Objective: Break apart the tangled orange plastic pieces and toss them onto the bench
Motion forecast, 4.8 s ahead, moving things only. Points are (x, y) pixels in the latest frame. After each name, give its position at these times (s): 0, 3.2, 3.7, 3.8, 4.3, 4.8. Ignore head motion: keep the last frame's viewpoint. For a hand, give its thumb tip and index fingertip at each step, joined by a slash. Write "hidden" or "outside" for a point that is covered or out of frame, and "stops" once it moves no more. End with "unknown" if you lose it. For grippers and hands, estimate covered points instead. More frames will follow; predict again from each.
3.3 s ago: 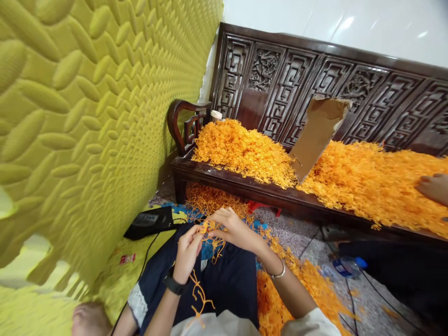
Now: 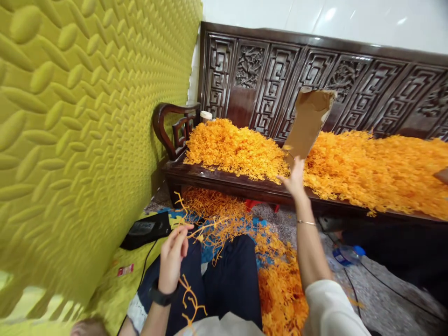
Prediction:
tangled bunch of orange plastic sprigs: hidden (266, 250) (274, 231) (282, 225) (352, 228) (303, 208)
right hand: (278, 170)/(279, 164) (264, 237)/(265, 236) (281, 222)/(282, 228) (294, 218)/(293, 223) (391, 196)/(391, 204) (320, 188)/(322, 198)

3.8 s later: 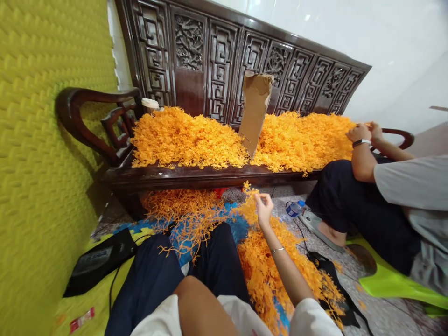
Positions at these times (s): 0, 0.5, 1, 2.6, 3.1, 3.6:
tangled bunch of orange plastic sprigs: (249, 203) (297, 194) (262, 187) (265, 157) (233, 158) (240, 178)
right hand: (257, 195)/(257, 199) (318, 162)/(318, 168) (272, 166)/(275, 174) unknown

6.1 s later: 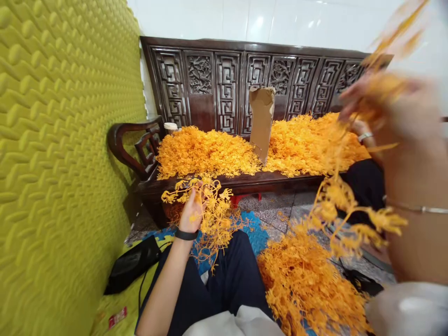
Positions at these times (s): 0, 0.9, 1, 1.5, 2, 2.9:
tangled bunch of orange plastic sprigs: (209, 205) (211, 209) (211, 211) (213, 213) (215, 210) (202, 223)
left hand: (196, 187)/(202, 184) (210, 212)/(208, 205) (210, 211)/(209, 207) (208, 216)/(203, 216) (201, 216)/(203, 215) (192, 221)/(192, 206)
right hand: (354, 89)/(333, 88) (230, 189)/(230, 188) (230, 189)/(230, 188) (227, 194)/(228, 192) (233, 188)/(233, 186) (240, 267)/(237, 250)

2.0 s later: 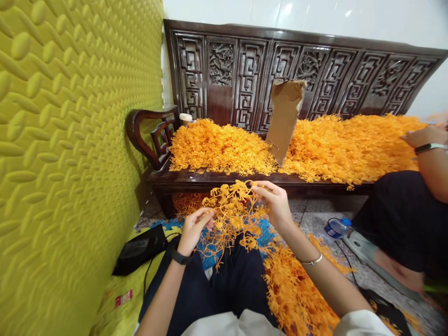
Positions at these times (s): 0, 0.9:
tangled bunch of orange plastic sprigs: (231, 209) (216, 220)
left hand: (215, 213)/(217, 212) (206, 217)/(206, 202)
right hand: (253, 188)/(252, 185) (247, 269)/(245, 251)

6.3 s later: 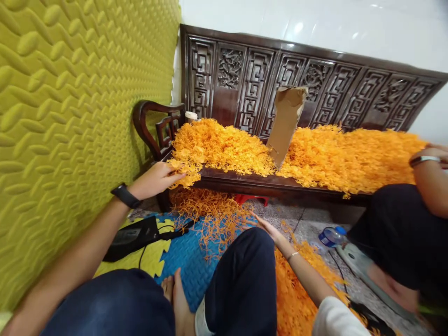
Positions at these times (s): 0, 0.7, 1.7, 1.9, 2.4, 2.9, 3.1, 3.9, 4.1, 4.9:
tangled bunch of orange plastic sprigs: (185, 171) (219, 188) (226, 202) (221, 211) (241, 219) (230, 202) (224, 197) (232, 218) (237, 227) (237, 221)
small orange plastic piece: hidden hidden hidden (247, 186) (271, 182) hidden hidden hidden hidden hidden
left hand: (186, 174)/(188, 176) (224, 185)/(226, 182) (232, 194)/(231, 193) (237, 194)/(235, 203) (253, 192)/(252, 209) (236, 188)/(241, 200) (228, 183)/(235, 190) (245, 200)/(244, 215) (246, 202)/(246, 216) (260, 201)/(256, 210)
right hand: (249, 219)/(243, 218) (245, 203)/(239, 195) (242, 188)/(245, 184) (252, 184)/(257, 183) (289, 174)/(301, 176) (244, 142)/(250, 136) (239, 162)/(234, 161) (317, 166)/(325, 172) (333, 142)/(349, 144) (250, 186)/(242, 191)

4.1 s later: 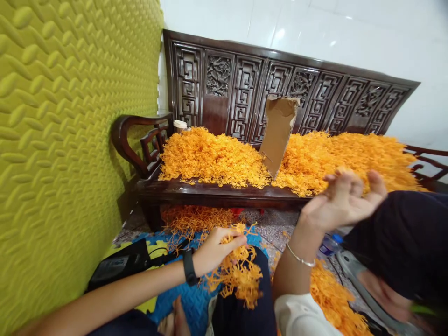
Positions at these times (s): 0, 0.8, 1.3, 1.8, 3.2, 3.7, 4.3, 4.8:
tangled bunch of orange plastic sprigs: (241, 271) (240, 262) (234, 274) (242, 282) (218, 315) outside (183, 291) (189, 252)
left hand: (249, 239)/(250, 252) (265, 238)/(261, 247) (247, 234)/(245, 252) (238, 244)/(242, 252) (234, 271)/(233, 285) (180, 319)/(189, 312) (194, 262)/(199, 270) (186, 233)/(186, 228)
right hand: (339, 171)/(356, 173) (253, 221)/(243, 222) (235, 206)/(239, 209) (231, 198)/(238, 202) (305, 166)/(313, 178) (316, 165)/(327, 162) (198, 252)/(193, 237) (190, 240)/(191, 232)

